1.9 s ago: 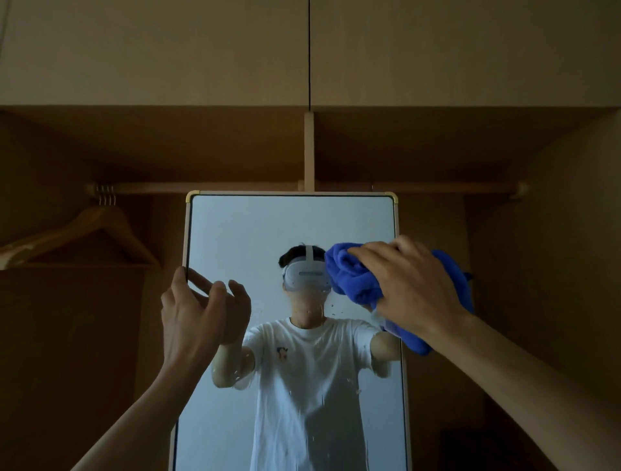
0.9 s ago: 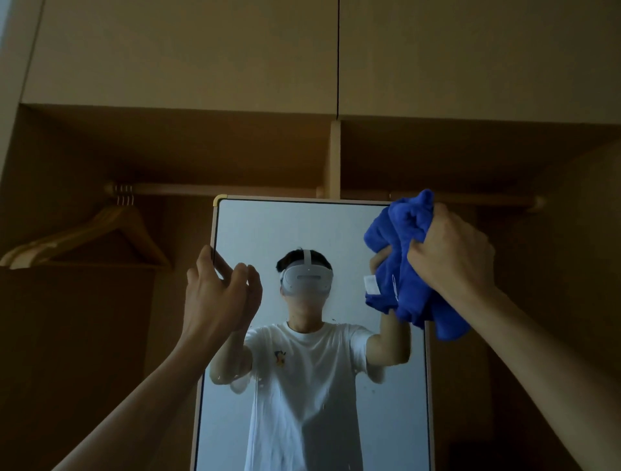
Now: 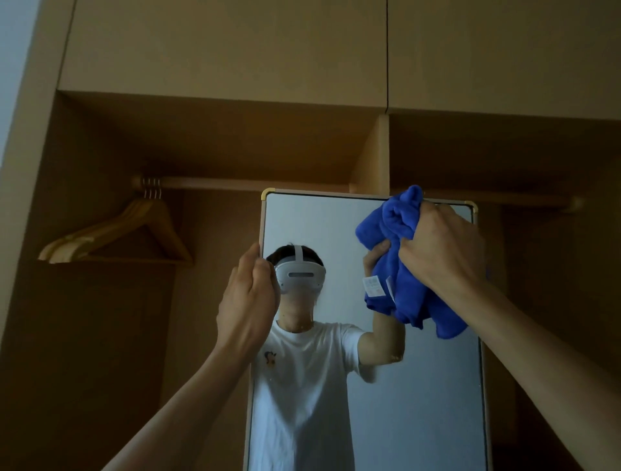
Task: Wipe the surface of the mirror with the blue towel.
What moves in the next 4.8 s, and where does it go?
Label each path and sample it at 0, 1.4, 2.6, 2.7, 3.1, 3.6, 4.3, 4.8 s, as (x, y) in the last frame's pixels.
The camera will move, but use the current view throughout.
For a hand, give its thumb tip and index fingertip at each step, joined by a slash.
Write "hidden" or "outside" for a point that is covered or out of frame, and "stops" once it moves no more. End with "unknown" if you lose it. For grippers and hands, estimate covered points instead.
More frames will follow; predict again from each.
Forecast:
blue towel: (406, 262) (319, 307) (342, 363) (344, 358) (366, 329) (389, 331) (411, 366) (435, 323)
left hand: (259, 257)/(262, 239) (222, 277)/(274, 282) (259, 319)/(264, 300) (265, 324)/(257, 298) (277, 326)/(253, 304) (299, 329)/(256, 308) (316, 338)/(258, 314) (314, 338)/(257, 315)
right hand: (403, 230)/(417, 222) (289, 309)/(269, 291) (305, 382)/(296, 349) (308, 356)/(297, 330) (341, 332)/(323, 313) (369, 323)/(346, 307) (381, 368)/(364, 356) (410, 324)/(388, 299)

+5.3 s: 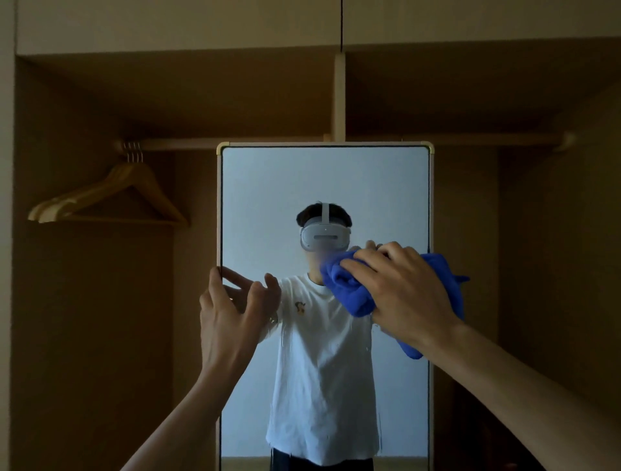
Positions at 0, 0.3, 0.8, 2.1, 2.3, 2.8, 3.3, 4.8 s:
blue towel: (392, 291) (406, 256) (416, 275) (419, 250) (406, 252) (349, 259) (289, 271) (270, 350)
left hand: (261, 282)/(218, 264) (266, 281)/(221, 265) (266, 282)/(220, 265) (256, 271)/(215, 257) (252, 275)/(218, 257) (225, 271)/(216, 255) (219, 260)/(227, 261) (191, 314)/(228, 322)
right hand: (366, 287)/(348, 268) (380, 251)/(364, 230) (395, 273)/(374, 251) (423, 230)/(431, 214) (409, 232)/(424, 216) (337, 254)/(348, 223) (284, 274)/(287, 241) (248, 378)/(227, 349)

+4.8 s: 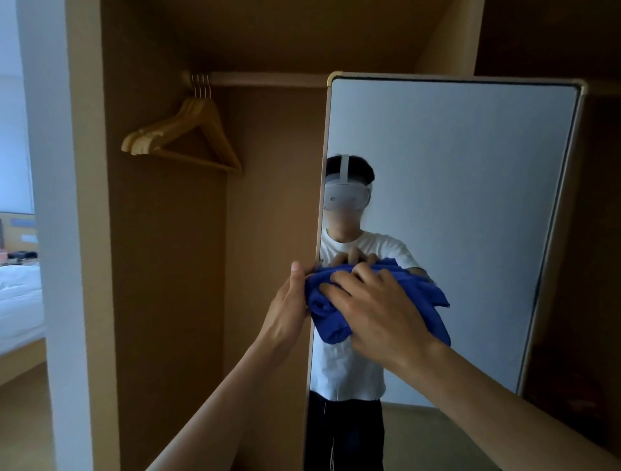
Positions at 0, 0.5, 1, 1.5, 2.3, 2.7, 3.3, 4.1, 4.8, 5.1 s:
blue towel: (375, 299) (385, 285) (392, 317) (424, 261) (438, 283) (461, 291) (490, 270) (487, 317) (517, 307) (518, 331)
left hand: (296, 258)/(327, 269) (304, 268)/(328, 276) (312, 277)/(324, 286) (345, 258)/(338, 287) (363, 271)/(337, 260) (374, 278)/(318, 252) (359, 290)/(314, 257) (368, 295)/(317, 265) (382, 303)/(321, 268) (371, 303)/(320, 271)
right hand: (351, 323)/(330, 294) (359, 286)/(342, 259) (364, 333)/(349, 304) (407, 248)/(385, 225) (411, 287)/(395, 270) (439, 296)/(415, 276) (469, 257)/(443, 228) (459, 320)/(440, 306) (488, 316)/(466, 291) (490, 340)/(468, 320)

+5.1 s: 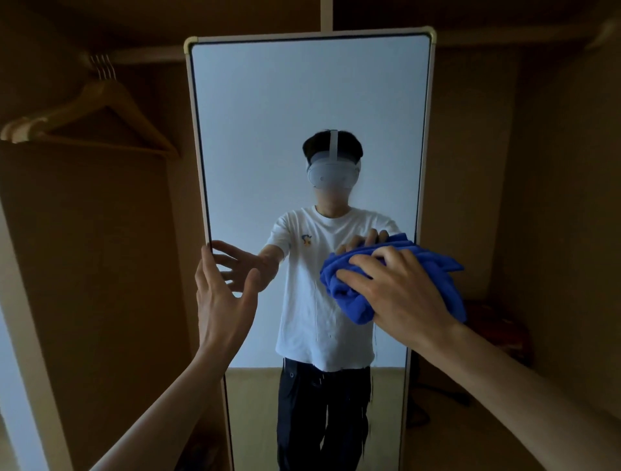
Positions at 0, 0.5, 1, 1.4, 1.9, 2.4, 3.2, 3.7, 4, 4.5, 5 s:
blue towel: (388, 281) (414, 226) (408, 288) (396, 248) (371, 244) (273, 252) (260, 278) (266, 302) (268, 343) (259, 314) (270, 358)
left hand: (255, 268)/(205, 241) (252, 271)/(203, 245) (250, 271)/(202, 244) (246, 249)/(201, 230) (237, 254)/(202, 226) (200, 240)/(207, 226) (179, 258)/(216, 253) (188, 279)/(220, 276) (192, 297)/(217, 288) (192, 306)/(220, 297) (203, 322)/(218, 309)
right hand: (365, 291)/(346, 275) (396, 232)/(370, 205) (406, 300)/(381, 259) (409, 236)/(412, 220) (367, 219)/(381, 215) (274, 249)/(278, 221) (248, 279)/(226, 253) (245, 324)/(226, 293) (244, 376)/(229, 338) (252, 323)/(231, 299) (244, 383)/(231, 355)

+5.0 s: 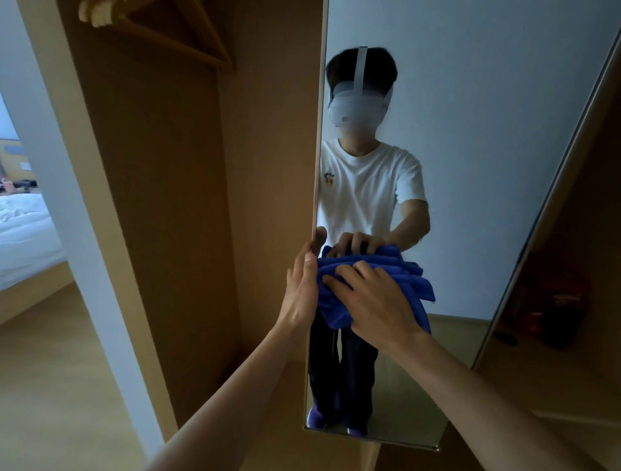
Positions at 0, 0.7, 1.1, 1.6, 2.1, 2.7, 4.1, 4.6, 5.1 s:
blue towel: (373, 289) (404, 255) (409, 285) (458, 237) (464, 267) (485, 274) (515, 263) (498, 253) (425, 251)
left hand: (307, 249)/(312, 238) (308, 240)/(313, 228) (324, 255)/(315, 236) (353, 244)/(312, 224) (358, 251)/(312, 226) (358, 248)/(310, 224) (351, 248)/(306, 225) (341, 241)/(309, 222) (324, 237)/(310, 222)
right hand: (346, 310)/(331, 283) (381, 263)/(365, 244) (387, 299)/(372, 284) (434, 241)/(413, 221) (439, 270)/(422, 251) (459, 282)/(445, 260) (514, 261)/(538, 236) (499, 242)/(524, 228) (422, 245)/(437, 218)

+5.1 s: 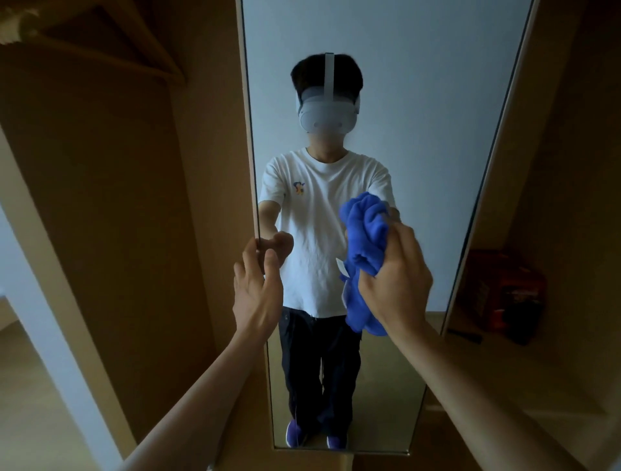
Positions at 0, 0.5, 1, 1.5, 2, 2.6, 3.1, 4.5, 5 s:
blue towel: (367, 260) (290, 279) (313, 293) (316, 337) (310, 322) (322, 352) (358, 337) (408, 327) (425, 341)
left hand: (266, 251)/(255, 235) (237, 249)/(270, 250) (241, 273)/(271, 275) (251, 298)/(271, 304) (247, 307)/(270, 309) (260, 323)/(266, 317) (278, 321)/(261, 308) (302, 333)/(258, 309) (302, 336)/(258, 310)
right hand: (362, 254)/(377, 226) (290, 289)/(286, 250) (299, 305)/(277, 274) (295, 365)/(277, 325) (290, 338)/(279, 304) (299, 368)/(286, 339) (336, 351)/(321, 322) (387, 340)/(373, 312) (402, 356)/(386, 328)

